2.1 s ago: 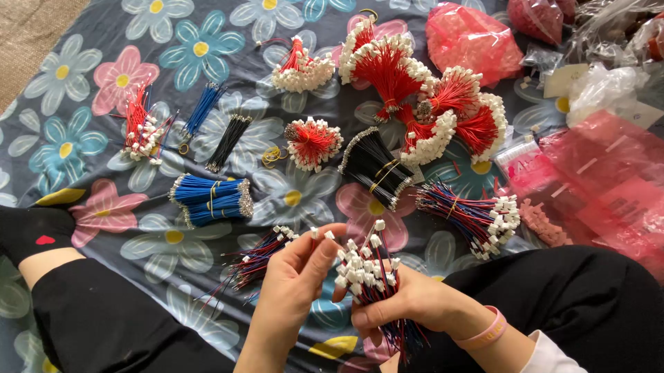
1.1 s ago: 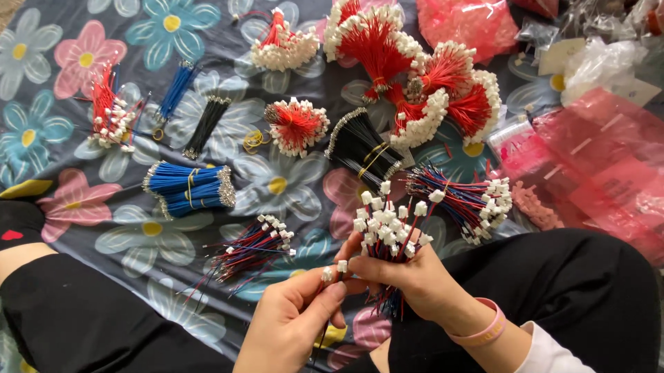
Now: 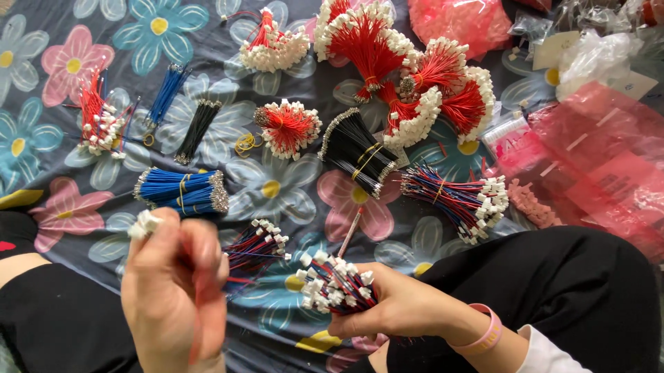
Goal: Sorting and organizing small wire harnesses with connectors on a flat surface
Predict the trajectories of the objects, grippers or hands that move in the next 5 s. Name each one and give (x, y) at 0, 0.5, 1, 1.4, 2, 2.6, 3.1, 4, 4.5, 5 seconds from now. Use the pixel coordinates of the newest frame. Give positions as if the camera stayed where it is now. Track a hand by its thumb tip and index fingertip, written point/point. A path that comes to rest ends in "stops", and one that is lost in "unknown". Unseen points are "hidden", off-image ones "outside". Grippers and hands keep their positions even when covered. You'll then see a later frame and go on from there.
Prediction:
bunch of red, blue and black wires with white connectors: (344, 288) (351, 293) (346, 290) (358, 290) (354, 288) (358, 288) (359, 281) (369, 267) (365, 270) (364, 278)
gathered bundle of multicolored wires with white connectors: (150, 228) (181, 249) (195, 241) (292, 271) (267, 261) (284, 268) (135, 294) (290, 225) (237, 195) (218, 250)
left hand: (169, 221)/(175, 239) (206, 233)/(218, 234) (222, 229)/(227, 222) (326, 271)/(319, 273) (305, 256)/(307, 233) (334, 275)/(319, 250) (107, 270)/(136, 256) (288, 237)/(281, 231) (267, 186)/(261, 200) (219, 228)/(230, 233)
right hand: (329, 334)/(343, 313) (329, 333)/(338, 307) (323, 326)/(322, 298) (325, 319)/(340, 304) (327, 320)/(336, 315) (328, 315)/(331, 302) (330, 306)/(340, 307) (337, 271)/(342, 275) (338, 274)/(335, 283) (335, 287)/(338, 295)

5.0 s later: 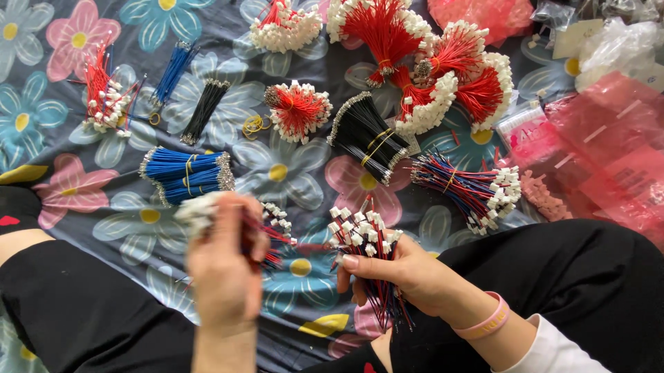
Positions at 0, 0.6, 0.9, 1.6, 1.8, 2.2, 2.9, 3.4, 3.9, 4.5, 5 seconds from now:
bunch of red, blue and black wires with white connectors: (373, 257) (369, 264) (368, 267) (366, 271) (362, 268) (358, 266) (359, 258) (349, 259) (355, 249) (346, 264) (338, 291)
gathered bundle of multicolored wires with white connectors: (228, 223) (217, 225) (282, 229) (245, 218) (196, 228) (268, 242) (170, 260) (228, 259) (187, 272) (174, 248) (280, 227)
left hand: (230, 201)/(241, 206) (227, 204)/(233, 207) (326, 234)/(325, 223) (277, 203)/(285, 202) (184, 206)/(203, 202) (311, 236)/(309, 238) (128, 230)/(151, 226) (258, 231)/(264, 232) (166, 252)/(196, 247) (180, 215)/(185, 216) (327, 237)/(317, 240)
right hand: (344, 264)/(346, 273) (341, 273)/(331, 259) (340, 280)/(323, 263) (339, 286)/(321, 266) (337, 287)/(330, 277) (336, 283)/(333, 277) (337, 277)/(339, 300) (335, 275)/(335, 275) (339, 270)/(336, 267) (335, 288)/(336, 285) (337, 321)/(337, 314)

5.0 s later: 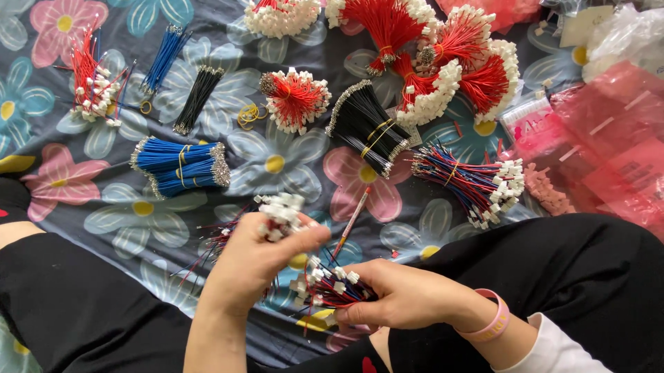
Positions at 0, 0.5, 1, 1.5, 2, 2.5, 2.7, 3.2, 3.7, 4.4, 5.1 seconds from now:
bunch of red, blue and black wires with white connectors: (337, 288) (333, 278) (353, 264) (335, 248) (359, 229) (340, 248) (358, 266) (333, 252) (360, 218) (332, 259) (337, 259)
gathered bundle of multicolored wires with white connectors: (278, 223) (204, 231) (310, 263) (187, 269) (276, 264) (194, 255) (324, 253) (217, 234) (214, 176) (201, 215) (177, 237)
left hand: (326, 233)/(316, 235) (227, 207)/(236, 199) (355, 269)/(345, 256) (206, 241)/(201, 235) (320, 249)/(316, 245) (239, 225)/(223, 221) (336, 262)/(339, 226) (265, 208)/(252, 193) (240, 144)/(228, 142) (231, 182)/(240, 188) (202, 200)/(212, 204)
right hand: (336, 319)/(336, 311) (332, 301)/(328, 299) (333, 280)/(329, 278) (332, 272)/(325, 266) (346, 254)/(342, 244) (337, 274)/(326, 262) (345, 280)/(343, 277) (354, 272)/(328, 248) (349, 235)/(340, 234) (333, 283)/(334, 287) (334, 279)/(337, 284)

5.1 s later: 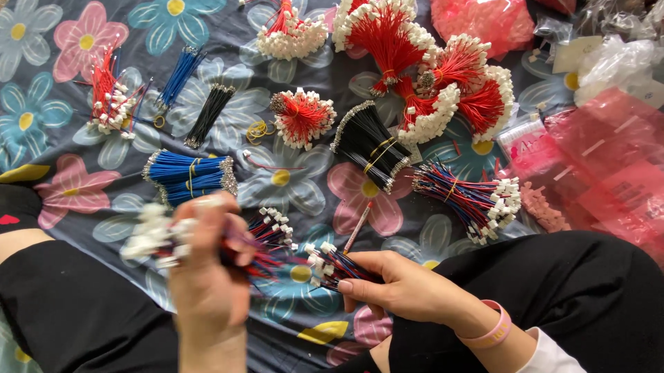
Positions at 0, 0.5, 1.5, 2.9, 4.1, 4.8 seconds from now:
gathered bundle of multicolored wires with white connectors: (192, 243) (278, 254) (203, 256) (268, 255) (280, 261) (273, 258)
left hand: (217, 210)/(225, 213) (326, 247)/(313, 245) (229, 228)/(227, 229) (313, 250)/(307, 250) (329, 259)/(323, 258) (311, 248)/(295, 259)
right hand: (337, 289)/(339, 294) (338, 282)/(339, 291) (339, 280)/(342, 290) (338, 293)/(321, 281) (340, 286)/(334, 280) (340, 271)/(336, 281)

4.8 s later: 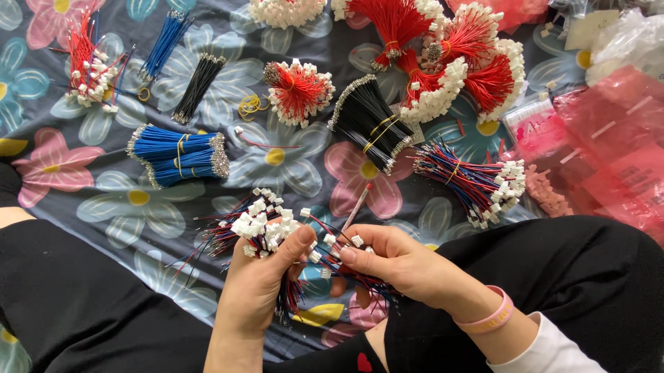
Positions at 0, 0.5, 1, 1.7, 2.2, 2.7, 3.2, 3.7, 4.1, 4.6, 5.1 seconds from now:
bunch of red, blue and black wires with white connectors: (351, 261) (355, 270) (355, 271) (348, 266) (360, 252) (372, 246) (369, 248) (373, 245) (373, 246) (380, 223) (382, 222)
gathered bundle of multicolored wires with white connectors: (270, 240) (298, 252) (298, 249) (273, 235) (199, 237) (176, 256) (284, 229) (262, 231) (272, 231) (306, 240) (325, 254)
left hand: (310, 230)/(293, 242) (303, 248)/(327, 223) (315, 262)/(332, 230) (303, 237)/(303, 221) (198, 226)/(200, 211) (146, 246)/(163, 235) (325, 222)/(313, 204) (294, 210)/(278, 201) (311, 217)/(293, 201) (348, 237)/(334, 219) (363, 252)/(360, 236)
right hand: (340, 254)/(336, 265) (338, 259)/(334, 270) (341, 255)/(345, 270) (337, 274)/(343, 269) (339, 259)/(339, 261) (352, 233)/(357, 243) (353, 245)/(336, 259) (353, 230)/(332, 235) (352, 233)/(336, 235) (366, 208)/(344, 209) (358, 221)/(364, 231)

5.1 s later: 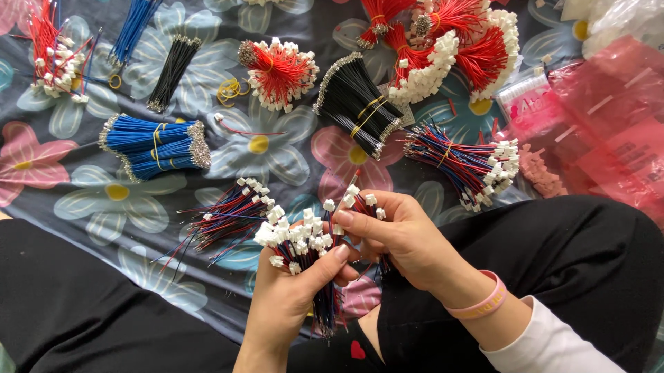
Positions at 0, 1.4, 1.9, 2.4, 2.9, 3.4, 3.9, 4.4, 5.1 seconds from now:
bunch of red, blue and black wires with white connectors: (365, 218) (354, 238) (342, 240) (337, 236) (330, 237) (333, 241) (316, 260) (322, 273) (331, 258)
gathered bundle of multicolored wires with white connectors: (304, 254) (229, 197) (216, 217) stops
left hand: (346, 249)/(343, 232) (262, 207)/(219, 173) (172, 255)/(172, 251) (169, 265)/(180, 279) (142, 272)/(141, 298) (126, 249)/(128, 256) (289, 254)/(295, 244) (295, 253)/(302, 247) (305, 260)/(305, 233)
right hand: (340, 217)/(347, 227) (328, 228)/(310, 223) (317, 234)/(303, 228) (317, 233)/(304, 222) (314, 250)/(301, 222) (318, 247)/(307, 229) (305, 273)/(291, 262) (300, 278)/(283, 275) (314, 250)/(300, 218)

